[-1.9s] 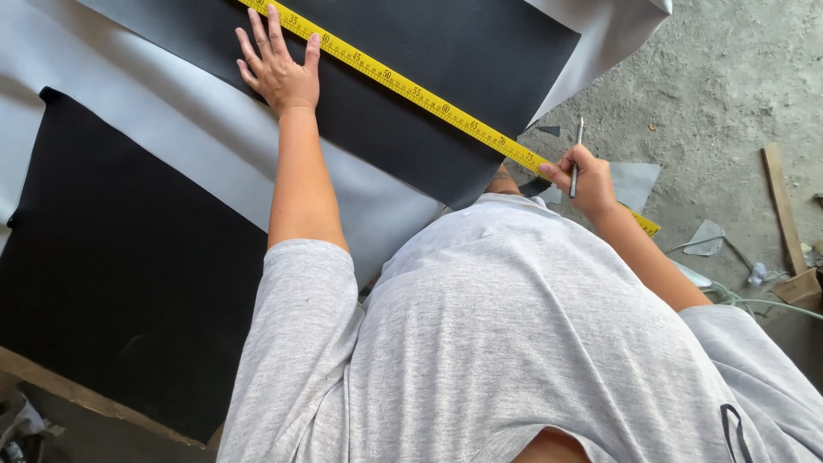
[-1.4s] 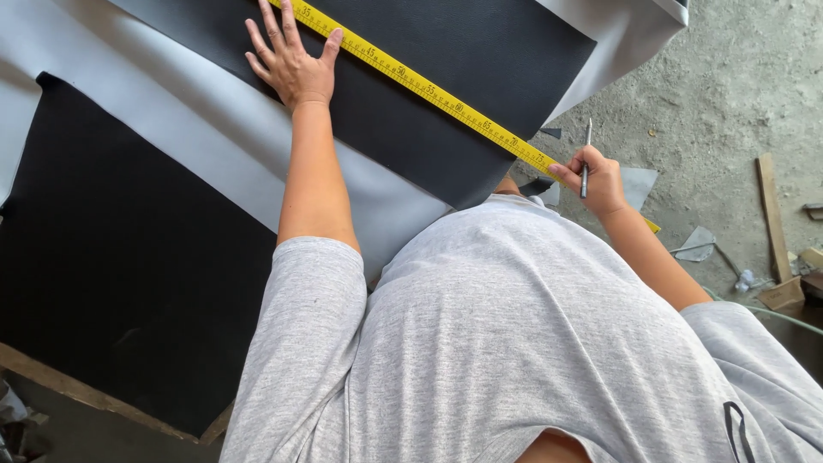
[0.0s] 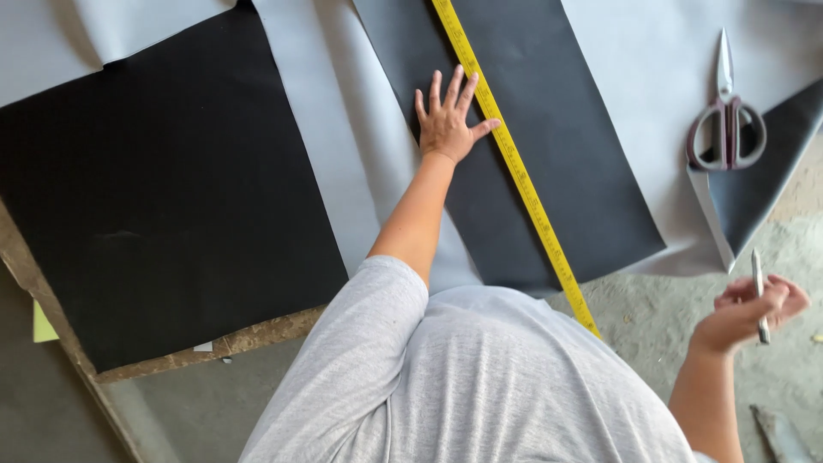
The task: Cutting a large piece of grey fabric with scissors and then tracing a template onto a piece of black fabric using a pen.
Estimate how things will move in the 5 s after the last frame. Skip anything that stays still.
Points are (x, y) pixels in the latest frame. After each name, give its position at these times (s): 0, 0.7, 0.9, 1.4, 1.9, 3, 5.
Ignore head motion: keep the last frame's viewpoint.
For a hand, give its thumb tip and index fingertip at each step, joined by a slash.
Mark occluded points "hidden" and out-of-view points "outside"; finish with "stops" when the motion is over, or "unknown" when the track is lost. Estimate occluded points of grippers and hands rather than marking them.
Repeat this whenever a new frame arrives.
yellow ruler: (499, 132) (483, 131) (486, 134) (500, 122) (535, 166) outside outside
pen: (760, 297) outside outside (564, 207) (620, 335) outside hidden
long black fabric piece: (508, 129) (508, 129) (508, 129) (508, 129) (508, 129) (456, 93) (496, 171)
left hand: (500, 122)/(475, 73) (487, 134)/(464, 83) (490, 138)/(466, 87) (502, 122)/(480, 72) (514, 175)/(513, 145) (565, 239)/(558, 243) (473, 263)/(449, 260)
right hand: (781, 290)/(771, 284) outside outside (556, 198)/(552, 203) (593, 327)/(609, 337) outside outside

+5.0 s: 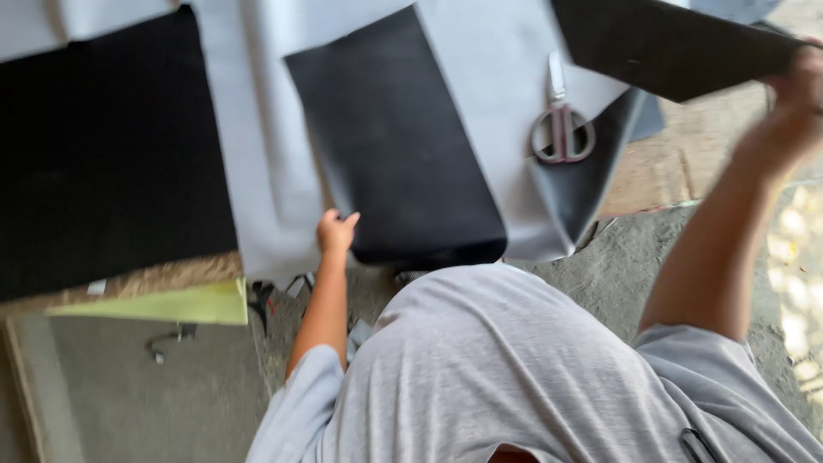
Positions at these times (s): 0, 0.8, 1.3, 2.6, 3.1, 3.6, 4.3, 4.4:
pen: hidden (495, 194) (451, 190) (419, 56) (418, 57) (418, 55) (425, 51) (426, 51)
long black fabric piece: (399, 148) (420, 158) (402, 141) (404, 153) stops
patterned trapezoid template: (669, 45) (331, 176) (331, 176) (342, 37) (341, 40) (342, 40) (354, 42) (357, 44)
left hand: (356, 212)/(339, 211) (352, 250)/(347, 242) (329, 218)/(319, 205) (304, 94)/(307, 86) (303, 96)/(306, 86) (304, 96)/(298, 78) (309, 96)/(309, 82) (309, 94)/(313, 84)
right hand: (790, 50)/(796, 37) (470, 204)/(484, 201) (421, 216)/(434, 196) (393, 94)/(402, 69) (392, 94)/(403, 69) (391, 92)/(403, 68) (396, 91)/(412, 66) (397, 92)/(414, 68)

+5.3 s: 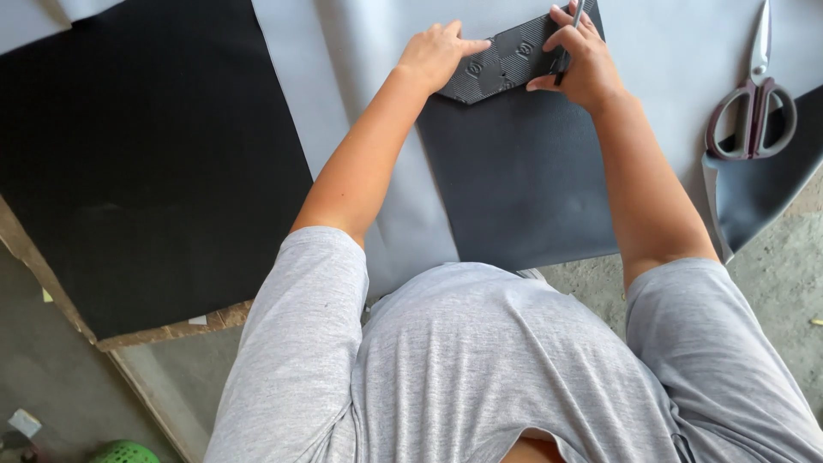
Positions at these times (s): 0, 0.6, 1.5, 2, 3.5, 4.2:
pen: (570, 36) (510, 111) (534, 70) (585, 80) (512, 114) (618, 31)
left hand: (440, 50)/(489, 44) (454, 81)/(496, 58) (445, 74)/(488, 47) (471, 59)/(504, 60) (492, 56)/(478, 53) (454, 59)/(479, 57)
right hand: (532, 86)/(547, 49) (500, 119)/(481, 116) (492, 95)/(508, 94) (581, 82)/(578, 60) (502, 110)/(489, 113) (616, 25)/(593, 34)

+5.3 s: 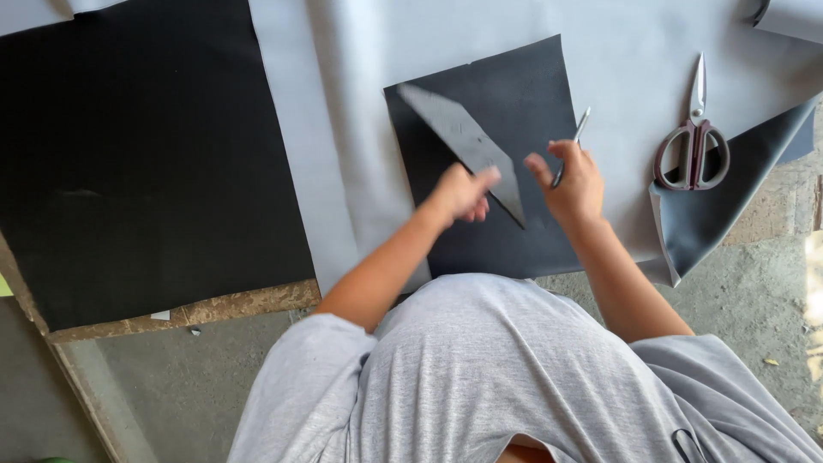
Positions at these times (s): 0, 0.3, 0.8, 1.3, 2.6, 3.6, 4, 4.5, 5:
pen: (572, 145) (557, 186) (556, 71) (556, 69) (559, 69) (557, 68) (558, 68) (559, 61) (446, 51)
patterned trapezoid template: (465, 144) (482, 165) (475, 105) (475, 99) (477, 98) (477, 97) (477, 97) (478, 91) (468, 95)
left hand: (500, 170)/(489, 199) (436, 182)/(438, 152) (415, 151)/(412, 131) (411, 143)/(410, 125) (397, 143)/(404, 135) (397, 141)/(402, 136) (399, 140)/(402, 136) (493, 135)/(489, 103) (499, 136)/(494, 98)
right hand: (526, 160)/(552, 151) (510, 219)/(535, 199) (534, 109)/(535, 92) (532, 106)/(536, 89) (534, 106)/(541, 90) (533, 105)/(540, 89) (533, 104)/(541, 90) (537, 100)/(540, 84) (428, 56)/(429, 67)

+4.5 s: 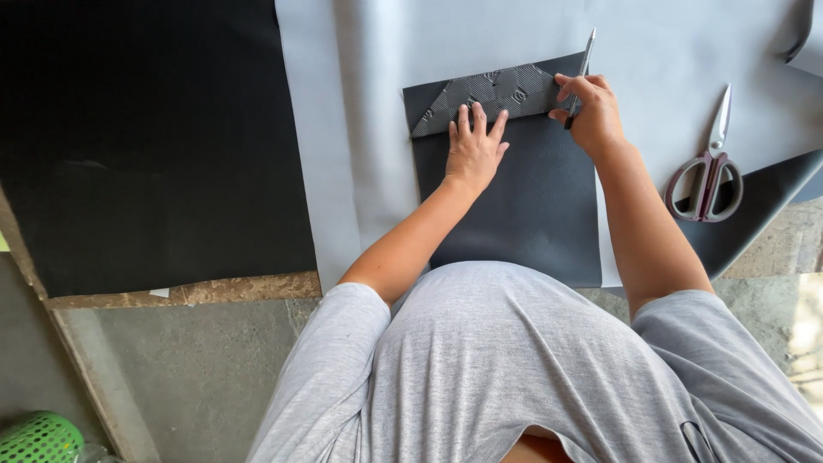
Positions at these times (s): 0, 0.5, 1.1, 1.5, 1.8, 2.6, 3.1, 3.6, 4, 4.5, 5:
pen: (581, 77) (468, 59) (431, 77) (581, 35) (574, 57) (561, 207) (566, 199) (535, 170) (556, 134) (561, 126) (556, 125)
long black fabric piece: (507, 176) (507, 176) (507, 176) (507, 176) (507, 176) (520, 186) (501, 194) stops
patterned trapezoid template: (495, 98) (484, 100) (496, 97) (499, 96) (496, 97) (495, 106) (497, 204) (501, 188) (497, 168) (501, 158) (496, 157)
left hand: (505, 143)/(505, 110) (511, 144)/(511, 106) (507, 146)/(503, 118) (513, 146)/(516, 110) (509, 145)/(514, 109) (478, 147)/(467, 119) (508, 245)/(516, 250) (435, 181)/(442, 164) (432, 177)/(422, 160) (421, 160)/(419, 147) (417, 159)/(415, 145)
right hand: (554, 113)/(559, 98) (450, 61)/(450, 73) (415, 80)/(420, 92) (571, 28)/(554, 44) (569, 48)/(553, 61) (537, 206)/(539, 204) (504, 236)/(543, 210) (521, 219)/(517, 194) (520, 194)/(528, 155) (527, 184)/(536, 151) (523, 184)/(534, 150)

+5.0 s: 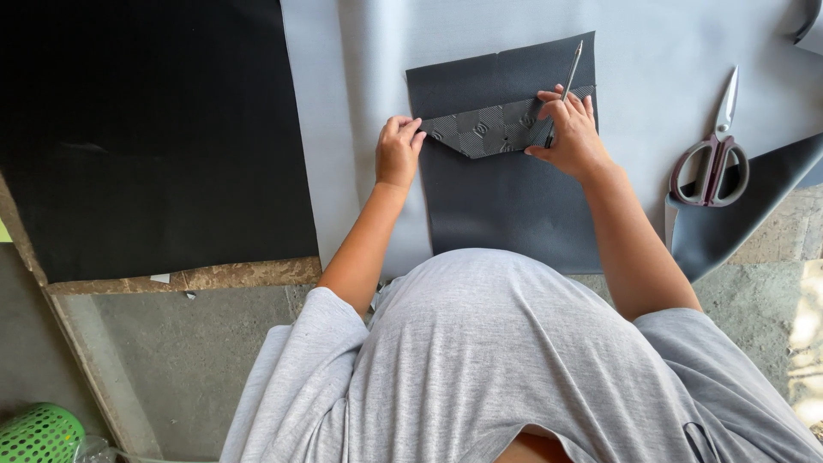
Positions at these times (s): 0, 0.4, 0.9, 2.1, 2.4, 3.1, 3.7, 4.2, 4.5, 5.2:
pen: (564, 93) (566, 93) (567, 92) (629, 124) (521, 171) (462, 155) (518, 157) (628, 99) (612, 99) (615, 83)
patterned trapezoid template: (503, 129) (503, 128) (504, 128) (511, 119) (512, 123) (513, 119) (504, 120) (503, 118) (503, 112) (505, 104)
left hand: (421, 133)/(419, 118) (424, 132)/(420, 119) (423, 131)/(419, 118) (465, 120)/(511, 111) (494, 120)/(499, 117) (503, 114)/(492, 109) (476, 104)/(513, 105) (465, 100)/(514, 104) (466, 96)/(515, 99) (468, 89)/(518, 90)
right hand: (529, 156)/(542, 120) (529, 153)/(541, 118) (529, 152)/(541, 117) (579, 136)/(593, 129) (518, 166)/(504, 160) (450, 153)/(444, 144) (513, 153)/(496, 156) (631, 95)/(608, 96) (610, 91)/(593, 90) (616, 75)/(596, 74)

